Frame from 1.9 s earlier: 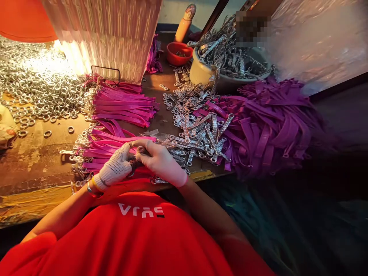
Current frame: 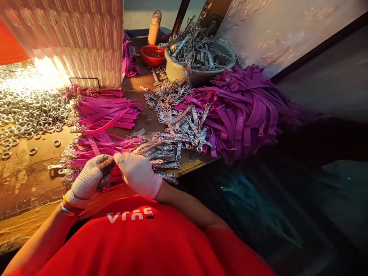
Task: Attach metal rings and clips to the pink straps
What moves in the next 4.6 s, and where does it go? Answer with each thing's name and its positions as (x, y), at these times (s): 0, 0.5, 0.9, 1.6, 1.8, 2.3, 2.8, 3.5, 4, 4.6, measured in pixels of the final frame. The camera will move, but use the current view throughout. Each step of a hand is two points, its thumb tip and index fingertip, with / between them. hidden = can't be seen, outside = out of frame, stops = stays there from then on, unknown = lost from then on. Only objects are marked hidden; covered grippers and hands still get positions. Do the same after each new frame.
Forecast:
handful of metal rings: hidden hidden hidden (113, 161) (118, 169) (112, 173) (109, 183) hidden hidden hidden
metal ring: hidden hidden hidden hidden (126, 163) (117, 163) (112, 161) (118, 160) (128, 146) (138, 134)
left hand: (117, 159)/(111, 171) (122, 167)/(120, 171) (120, 168)/(121, 171) (111, 139)/(122, 140) (126, 152)/(133, 148) (119, 156)/(122, 155) (118, 165)/(124, 158) (117, 159)/(114, 171) (121, 154)/(120, 165) (125, 112)/(125, 113)
right hand: (123, 163)/(118, 159) (124, 170)/(121, 157) (125, 170)/(127, 165) (168, 116)/(170, 114) (169, 116)/(169, 115) (133, 147)/(126, 141) (121, 164)/(110, 158) (121, 158)/(112, 149) (125, 156)/(129, 162) (141, 135)/(137, 131)

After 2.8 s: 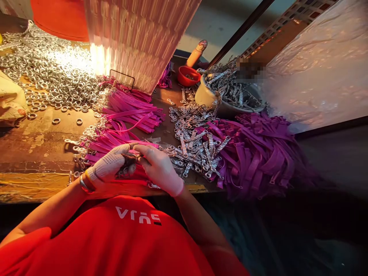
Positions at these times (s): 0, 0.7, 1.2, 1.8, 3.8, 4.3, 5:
handful of metal rings: (125, 170) hidden hidden hidden hidden (120, 154) hidden
metal ring: (133, 151) (140, 152) (151, 143) (161, 136) hidden hidden hidden
left hand: (139, 157)/(144, 153) (141, 150)/(133, 160) (145, 148)/(138, 158) (153, 113)/(152, 113) (117, 121)/(118, 125) (136, 142)/(133, 144) (149, 149)/(140, 160)
right hand: (140, 157)/(131, 148) (144, 151)/(137, 140) (145, 151)/(146, 158) (164, 138)/(160, 133) (177, 131)/(181, 134) (167, 134)/(162, 131) (143, 153)/(143, 155)

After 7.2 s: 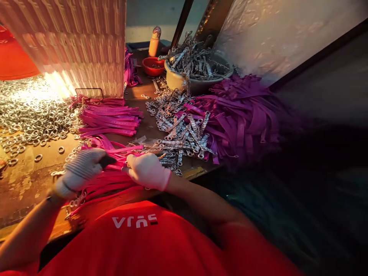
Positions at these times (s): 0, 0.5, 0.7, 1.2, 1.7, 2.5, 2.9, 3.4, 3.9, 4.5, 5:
handful of metal rings: hidden (101, 160) (114, 161) (112, 172) (107, 178) hidden hidden hidden hidden hidden hidden
metal ring: hidden hidden (118, 158) (123, 152) (118, 159) (129, 145) (139, 136) (133, 146) (126, 153) (119, 160) (124, 159)
pink strap: hidden hidden hidden hidden hidden hidden (103, 132) (95, 138) (100, 147) (99, 147) (105, 151)
left hand: (110, 160)/(106, 165) (103, 144)/(108, 140) (115, 147)/(118, 142) (118, 153)/(119, 146) (116, 158)/(117, 149) (130, 141)/(129, 138) (131, 137)/(133, 133) (128, 137)/(126, 145) (124, 157)/(119, 163) (114, 157)/(110, 169) (121, 164)/(120, 171)
right hand: (125, 169)/(133, 164) (169, 131)/(169, 131) (154, 135)/(150, 134) (125, 153)/(121, 146) (120, 161)/(113, 152) (130, 147)/(129, 150) (141, 139)/(137, 141) (136, 148)/(131, 142) (127, 157)/(125, 153) (121, 162)/(118, 157) (125, 165)/(121, 153)

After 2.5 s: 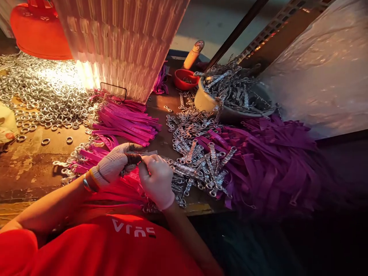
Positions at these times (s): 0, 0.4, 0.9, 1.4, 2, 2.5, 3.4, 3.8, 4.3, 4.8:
metal ring: (141, 159) (155, 152) (146, 162) (136, 166) (125, 170) (131, 170) hidden hidden hidden hidden
pink strap: hidden (116, 132) (108, 141) (111, 151) (109, 151) (114, 156) hidden hidden hidden hidden
metal ring: hidden hidden hidden hidden hidden hidden hidden (125, 158) (124, 166) (125, 173)
silver metal clip: hidden hidden hidden hidden hidden hidden hidden (190, 136) (130, 166) hidden
left hand: (145, 156)/(144, 151) (144, 146)/(146, 142) (143, 150)/(138, 157) (133, 171)/(126, 175) (123, 169)/(115, 179) (128, 177)/(124, 182) (92, 151)/(100, 150) (118, 154)/(119, 149) (121, 169)/(115, 155) (124, 175)/(122, 166)
right hand: (142, 161)/(139, 162) (157, 156)/(151, 157) (149, 165)/(144, 156) (135, 170)/(134, 163) (128, 173)/(126, 166) (130, 177)/(129, 163) (177, 146)/(174, 146) (186, 135)/(182, 134) (123, 172)/(125, 160) (127, 177)/(124, 177)

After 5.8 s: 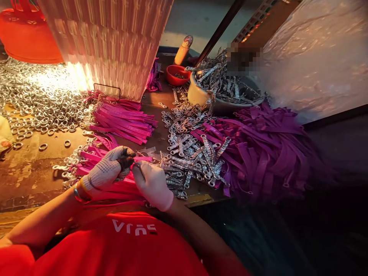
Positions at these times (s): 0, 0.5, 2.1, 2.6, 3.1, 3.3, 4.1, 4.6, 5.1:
pink strap: hidden hidden (113, 146) (111, 152) (118, 164) (124, 164) hidden hidden hidden
silver metal clip: hidden hidden hidden hidden hidden hidden (167, 146) (134, 180) (145, 173)
metal ring: hidden hidden hidden hidden hidden hidden hidden (129, 184) (135, 180)
left hand: (137, 159)/(133, 158) (154, 153)/(152, 151) (133, 171)/(128, 173) (128, 176)/(128, 180) (91, 156)/(90, 153) (100, 152)/(104, 150) (117, 177)/(117, 183) (130, 184)/(128, 194) (136, 179)/(134, 181)
right hand: (135, 165)/(138, 172) (150, 157)/(149, 163) (136, 163)/(132, 158) (130, 176)/(136, 171) (149, 174)/(156, 174) (175, 139)/(177, 139) (170, 146)/(167, 142) (133, 186)/(134, 181) (133, 186)/(143, 198)

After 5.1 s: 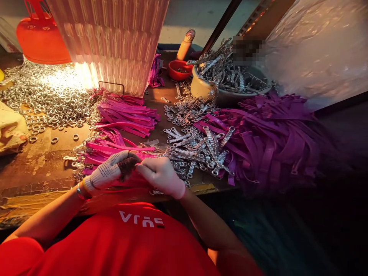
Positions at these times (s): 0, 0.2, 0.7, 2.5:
silver metal clip: (147, 159) (151, 156) (161, 149) hidden
metal ring: (138, 164) (140, 163) (154, 144) hidden
pink strap: hidden hidden (117, 125) (113, 148)
left hand: (138, 162)/(137, 166) (138, 163)/(139, 162) (148, 139)/(149, 137) unknown
right hand: (136, 169)/(146, 181) (138, 165)/(151, 176) (153, 148)/(149, 149) (139, 178)/(147, 176)

